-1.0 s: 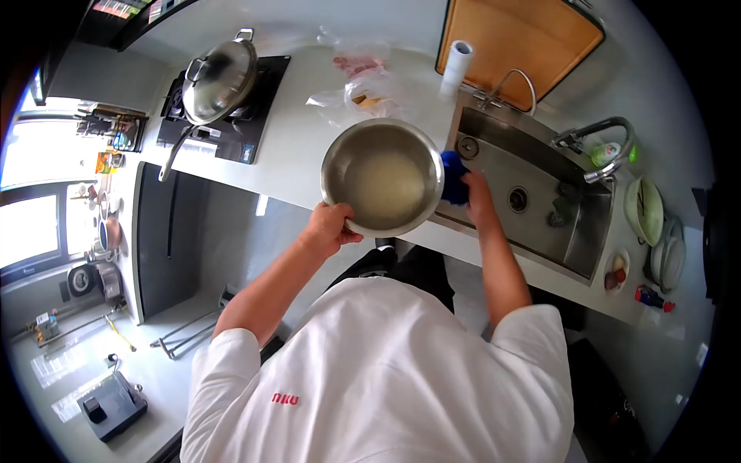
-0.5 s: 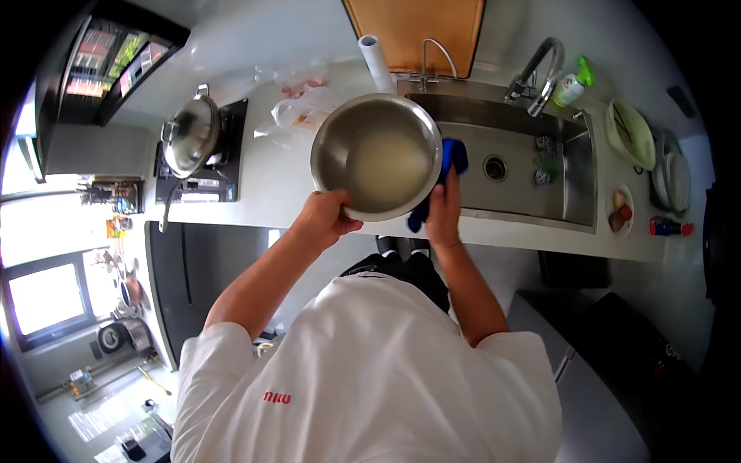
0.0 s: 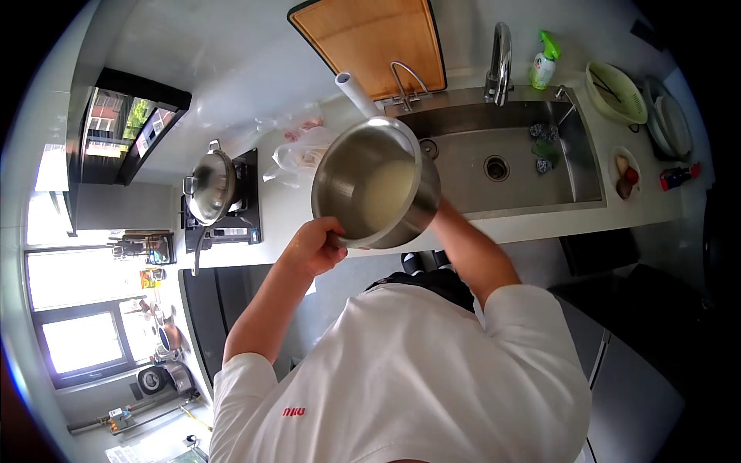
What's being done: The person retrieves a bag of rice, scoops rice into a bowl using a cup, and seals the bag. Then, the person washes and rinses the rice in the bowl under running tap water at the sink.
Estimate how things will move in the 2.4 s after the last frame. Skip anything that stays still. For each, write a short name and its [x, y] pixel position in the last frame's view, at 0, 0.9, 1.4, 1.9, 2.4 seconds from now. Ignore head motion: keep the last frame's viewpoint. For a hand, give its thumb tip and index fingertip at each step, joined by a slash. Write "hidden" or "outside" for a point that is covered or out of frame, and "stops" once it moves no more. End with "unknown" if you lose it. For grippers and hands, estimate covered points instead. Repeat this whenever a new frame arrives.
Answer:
stainless steel bowl of rice: [375, 183] [353, 196] [338, 207] [323, 242] [243, 306]
blue cloth: hidden hidden [388, 178] [352, 204] [326, 224]
left hand: [341, 224]/[340, 224] [326, 236]/[335, 237] [320, 245]/[327, 243] [302, 277]/[309, 272] [243, 332]/[244, 322]
right hand: [398, 164]/[380, 164] [386, 162]/[368, 172] [394, 169]/[384, 170] [346, 204]/[336, 220] [312, 209]/[329, 210]

